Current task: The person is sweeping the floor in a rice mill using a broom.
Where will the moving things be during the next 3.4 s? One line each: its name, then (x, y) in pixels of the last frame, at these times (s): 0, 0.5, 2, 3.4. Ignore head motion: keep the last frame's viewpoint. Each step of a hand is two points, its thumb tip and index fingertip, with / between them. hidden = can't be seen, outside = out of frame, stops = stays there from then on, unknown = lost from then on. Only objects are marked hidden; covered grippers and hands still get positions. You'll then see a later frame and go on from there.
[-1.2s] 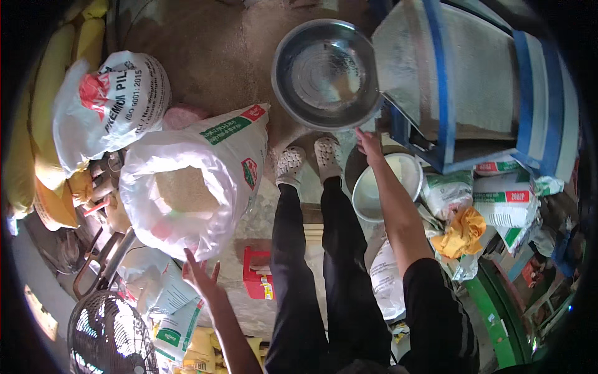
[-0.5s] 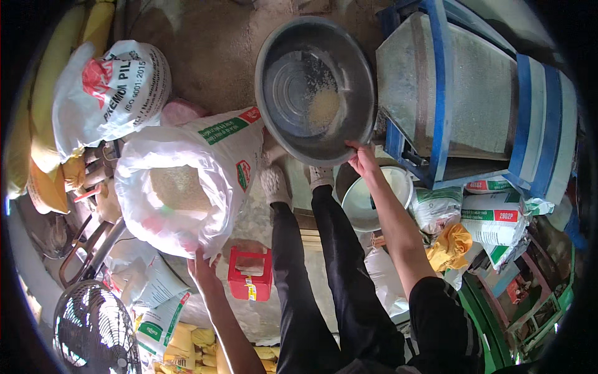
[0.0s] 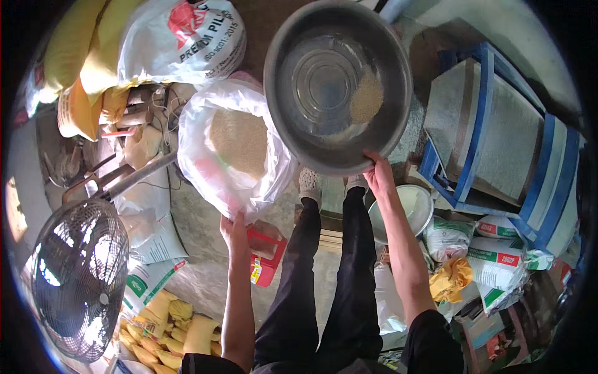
large steel basin: (337, 87) (299, 43) (380, 105) (367, 98)
left hand: (240, 210)/(234, 204) (233, 179)/(235, 180) (216, 195)/(218, 191) (199, 188)/(193, 185)
right hand: (369, 152)/(368, 148) (384, 130)/(392, 120) (377, 151)/(378, 149) (393, 219)/(399, 217)

